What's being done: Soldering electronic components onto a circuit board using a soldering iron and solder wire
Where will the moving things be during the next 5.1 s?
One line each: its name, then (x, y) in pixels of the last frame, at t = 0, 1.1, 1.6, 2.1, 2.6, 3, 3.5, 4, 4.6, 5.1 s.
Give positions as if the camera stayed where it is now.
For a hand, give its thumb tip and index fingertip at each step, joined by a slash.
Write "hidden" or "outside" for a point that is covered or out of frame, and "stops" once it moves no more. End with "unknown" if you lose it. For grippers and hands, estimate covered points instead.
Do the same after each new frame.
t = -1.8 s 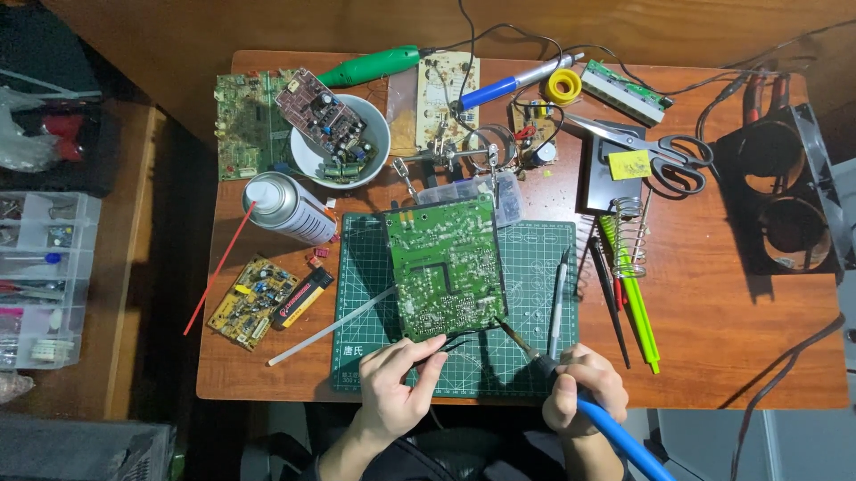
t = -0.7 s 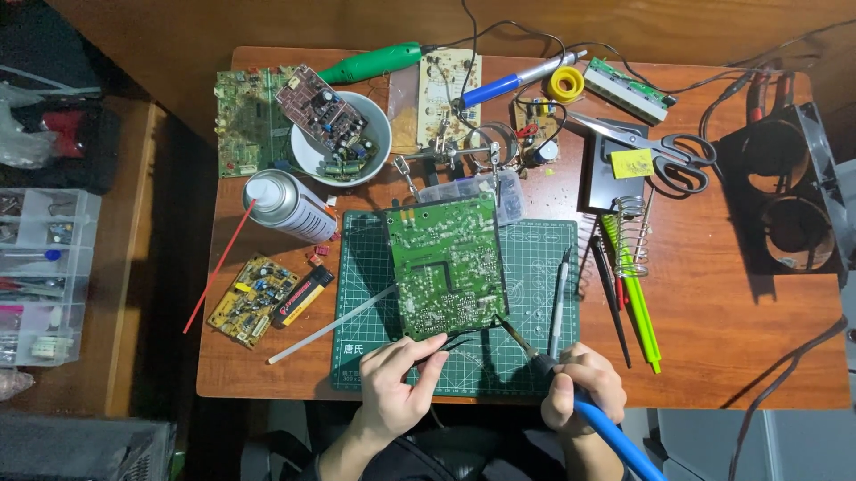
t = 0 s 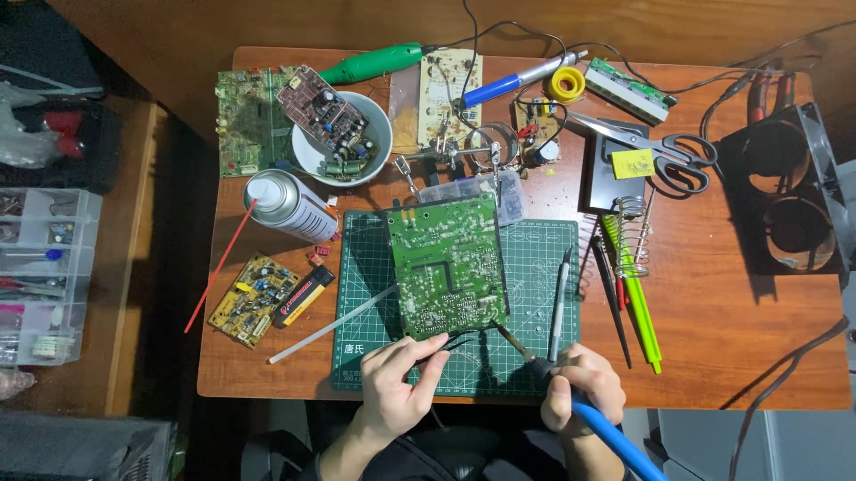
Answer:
blue-handled soldering iron: (574, 398) (578, 401) (572, 389) (582, 389) stops
right hand: (560, 376)/(557, 379) (567, 376)/(562, 379) (556, 369)/(556, 362) (570, 370)/(570, 365) (569, 359)/(570, 363) stops

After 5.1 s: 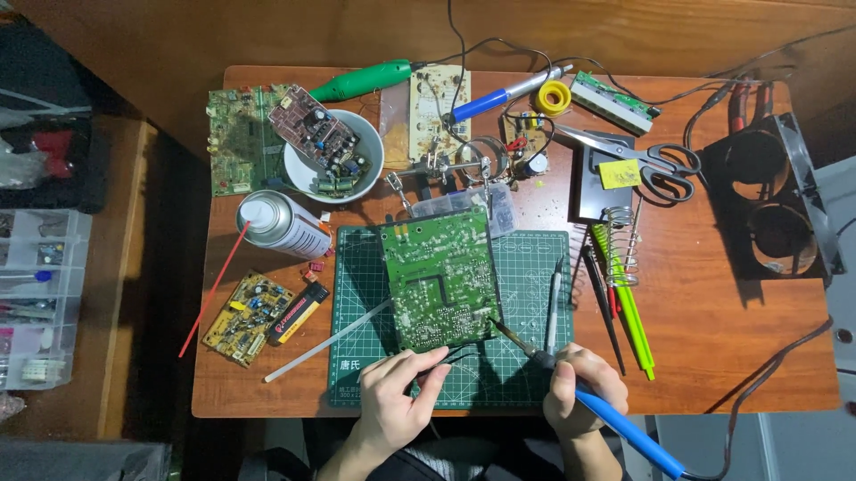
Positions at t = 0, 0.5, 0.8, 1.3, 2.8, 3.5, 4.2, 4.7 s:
blue-handled soldering iron: (580, 394) (577, 391) (580, 389) (584, 389) (584, 395) (580, 393) (572, 399) (561, 398)
left hand: (447, 366)/(447, 350) (446, 366)/(446, 350) (447, 367)/(447, 349) (447, 366)/(447, 351) (446, 367)/(446, 351) (446, 367)/(446, 351) (428, 362)/(430, 344) (435, 365)/(434, 346)
right hand: (563, 365)/(563, 367) (561, 363)/(559, 368) (562, 360)/(558, 367) (569, 364)/(566, 365) (569, 368)/(568, 368) (564, 367)/(563, 369) (556, 375)/(557, 375) (541, 375)/(542, 373)

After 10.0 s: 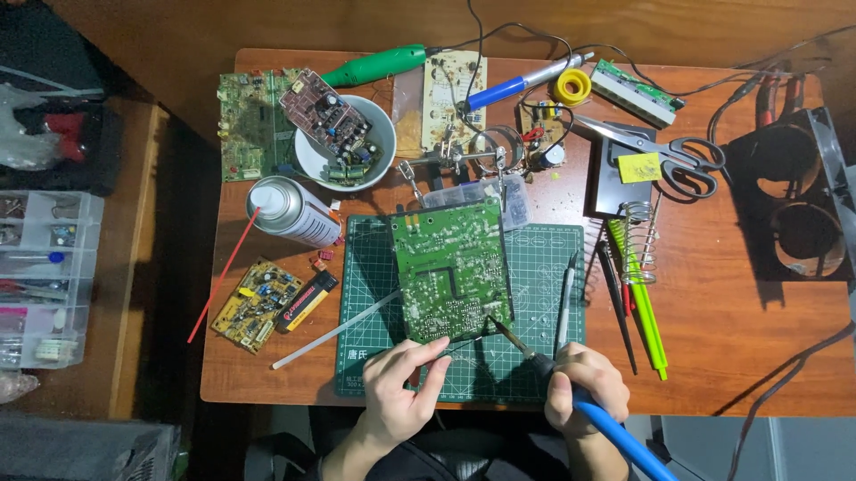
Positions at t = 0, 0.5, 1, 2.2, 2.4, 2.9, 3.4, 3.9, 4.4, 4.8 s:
blue-handled soldering iron: (578, 400) (583, 401) (584, 403) (585, 407) (595, 409) (597, 415) (595, 414) (598, 417) (581, 403) (579, 404)
right hand: (559, 375)/(558, 375) (568, 375)/(569, 377) (568, 377)/(569, 378) (566, 381)/(567, 384) (586, 382)/(583, 384) (580, 387)/(580, 395) (575, 385)/(576, 394) (581, 391)/(580, 397) (563, 380)/(564, 381) (558, 379)/(561, 383)

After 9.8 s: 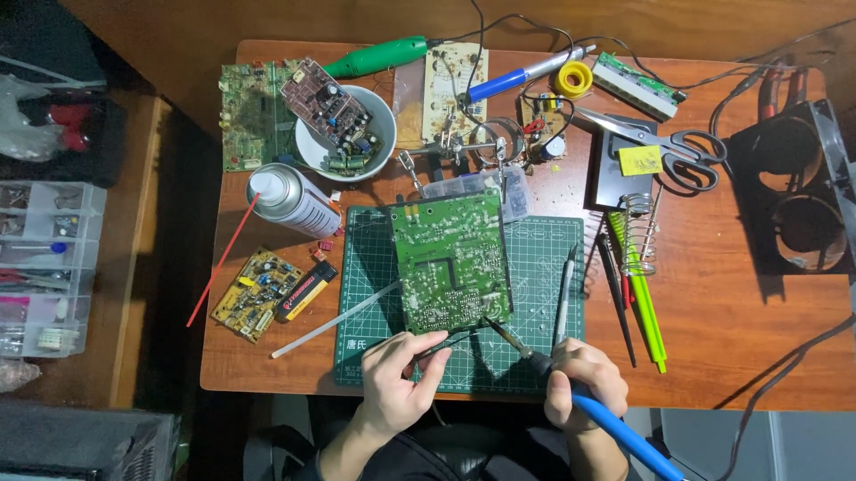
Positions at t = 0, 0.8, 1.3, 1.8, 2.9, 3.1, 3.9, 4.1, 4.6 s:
blue-handled soldering iron: (576, 398) (575, 396) (576, 397) (606, 409) (597, 428) (596, 428) (567, 398) stops
right hand: (557, 373)/(559, 374) (554, 371)/(556, 373) (556, 373)/(559, 372) (597, 385)/(593, 388) (581, 401)/(575, 405) (579, 400)/(575, 406) (561, 376)/(560, 377) (555, 375)/(555, 373) (551, 374)/(550, 376)

